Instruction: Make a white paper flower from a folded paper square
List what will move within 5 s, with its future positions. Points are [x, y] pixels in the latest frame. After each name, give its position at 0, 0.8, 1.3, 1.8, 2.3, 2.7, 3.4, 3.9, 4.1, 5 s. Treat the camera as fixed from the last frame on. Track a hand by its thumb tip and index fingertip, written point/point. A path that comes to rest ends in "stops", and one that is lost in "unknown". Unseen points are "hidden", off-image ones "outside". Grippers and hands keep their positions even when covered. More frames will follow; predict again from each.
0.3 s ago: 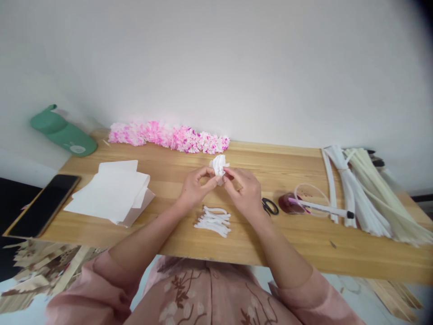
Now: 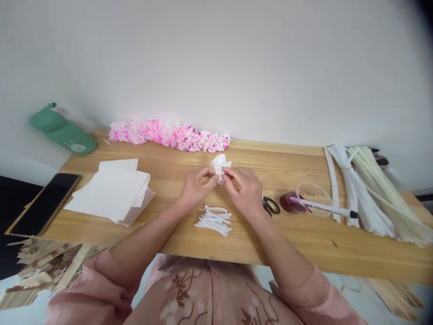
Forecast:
white paper flower: [220, 166] [222, 169] [221, 171] [226, 173] [219, 169] [217, 168] [217, 167] [217, 168] [219, 167] [220, 170]
left hand: [218, 176]/[217, 179] [217, 172]/[214, 175] [215, 172]/[213, 175] [222, 181]/[222, 184] [214, 167]/[210, 170] [213, 167]/[210, 169] [213, 166]/[208, 168] [215, 168]/[210, 170] [215, 169]/[211, 171] [210, 164]/[211, 161]
right hand: [226, 176]/[220, 171] [231, 173]/[226, 171] [232, 171]/[227, 170] [235, 170]/[230, 170] [238, 168]/[231, 167] [228, 175]/[226, 174] [231, 173]/[229, 175] [228, 175]/[227, 176] [228, 176]/[229, 181] [221, 181]/[223, 166]

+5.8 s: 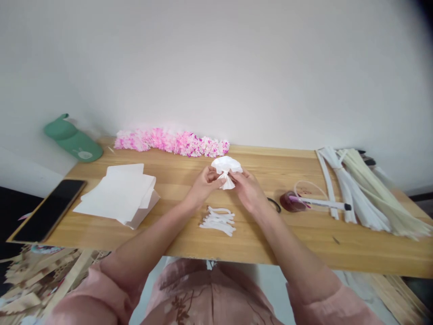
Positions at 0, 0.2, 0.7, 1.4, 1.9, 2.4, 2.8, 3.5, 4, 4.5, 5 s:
left hand: [229, 178]/[220, 171] [225, 176]/[217, 173] [218, 179]/[215, 177] [224, 176]/[222, 174] [217, 177]/[220, 179] [216, 174]/[216, 176] [218, 175]/[217, 176] [222, 176]/[221, 178] [222, 173]/[218, 176] [222, 178]/[222, 181] [224, 176]/[219, 177]
right hand: [230, 171]/[227, 167] [225, 174]/[230, 158] [225, 178]/[226, 160] [235, 167]/[239, 157] [232, 172]/[233, 159] [224, 180]/[223, 180] [227, 178]/[226, 180] [227, 177]/[225, 180] [233, 172]/[232, 173] [230, 175]/[228, 171] [228, 176]/[225, 177]

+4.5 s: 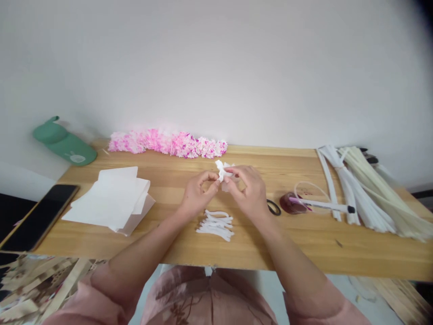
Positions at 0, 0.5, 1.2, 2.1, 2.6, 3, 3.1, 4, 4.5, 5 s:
left hand: [219, 181]/[219, 183] [221, 179]/[216, 180] [226, 183]/[222, 184] [219, 181]/[220, 186] [221, 180]/[213, 174] [216, 181]/[219, 178] [215, 181]/[219, 175] [218, 182]/[216, 174] [221, 174]/[214, 178] [221, 180]/[217, 183]

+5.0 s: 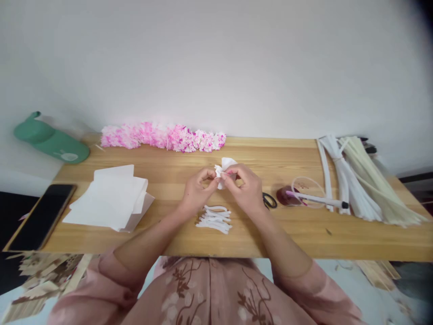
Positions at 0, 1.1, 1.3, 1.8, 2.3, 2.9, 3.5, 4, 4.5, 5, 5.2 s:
left hand: [219, 178]/[215, 181] [219, 178]/[215, 182] [218, 176]/[213, 179] [218, 176]/[214, 179] [219, 175]/[212, 173] [215, 172]/[213, 171] [222, 180]/[216, 178] [217, 176]/[216, 178] [217, 175]/[216, 179] [213, 172]/[211, 174] [215, 176]/[215, 178]
right hand: [224, 174]/[226, 177] [225, 174]/[224, 176] [230, 168]/[228, 173] [235, 165]/[231, 170] [223, 176]/[226, 180] [232, 169]/[227, 175] [230, 171]/[231, 173] [230, 171]/[228, 163] [222, 177]/[221, 174] [230, 171]/[229, 169] [229, 173]/[229, 163]

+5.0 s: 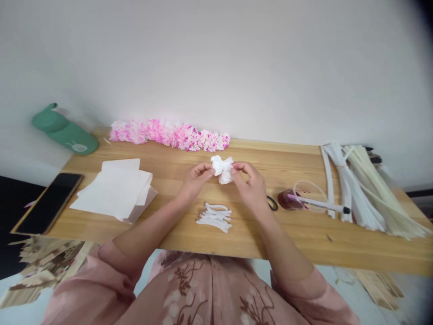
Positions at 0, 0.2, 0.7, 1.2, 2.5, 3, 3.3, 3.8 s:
left hand: [216, 170]/[215, 172] [219, 174]/[218, 176] [219, 172]/[219, 180] [217, 170]/[216, 173] [221, 177]/[223, 181] [220, 175]/[221, 179] [220, 176]/[222, 179] [215, 166]/[213, 170]

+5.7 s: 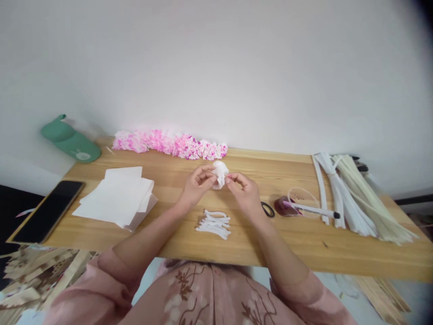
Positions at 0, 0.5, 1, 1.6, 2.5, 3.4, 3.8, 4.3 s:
left hand: [218, 179]/[214, 170] [217, 177]/[212, 179] [220, 183]/[217, 184] [216, 177]/[214, 182] [217, 175]/[214, 179] [223, 181]/[215, 168] [218, 178]/[212, 166] [217, 177]/[211, 166]
right hand: [226, 179]/[224, 181] [228, 178]/[226, 180] [227, 178]/[225, 181] [224, 180]/[221, 183] [236, 174]/[231, 173] [226, 180]/[223, 182] [230, 177]/[227, 180] [223, 183]/[224, 185]

